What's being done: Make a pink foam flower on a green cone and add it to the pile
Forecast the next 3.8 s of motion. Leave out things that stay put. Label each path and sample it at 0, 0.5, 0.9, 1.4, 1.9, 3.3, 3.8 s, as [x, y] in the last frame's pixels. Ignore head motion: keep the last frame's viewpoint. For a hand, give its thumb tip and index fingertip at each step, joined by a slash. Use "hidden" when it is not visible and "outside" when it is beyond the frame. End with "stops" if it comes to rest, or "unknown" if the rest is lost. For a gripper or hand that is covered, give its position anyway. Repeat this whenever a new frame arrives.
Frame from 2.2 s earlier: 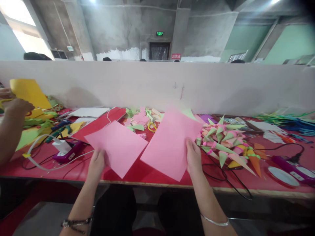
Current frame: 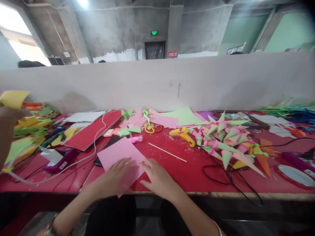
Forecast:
square pink sheet: [122, 162] [112, 186] [129, 178] [135, 162] [135, 160] [133, 164] [132, 166]
left hand: [130, 184]/[135, 162] [122, 196]/[136, 187] [139, 179]/[143, 166] [157, 193]/[157, 171] [157, 194]/[157, 171] [157, 212]/[160, 175] [141, 215]/[151, 181]
right hand: [141, 182]/[137, 165] [149, 192]/[142, 180] [162, 172]/[164, 180] [158, 160]/[163, 165] [157, 157]/[163, 163] [158, 156]/[161, 158] [157, 156]/[161, 158]

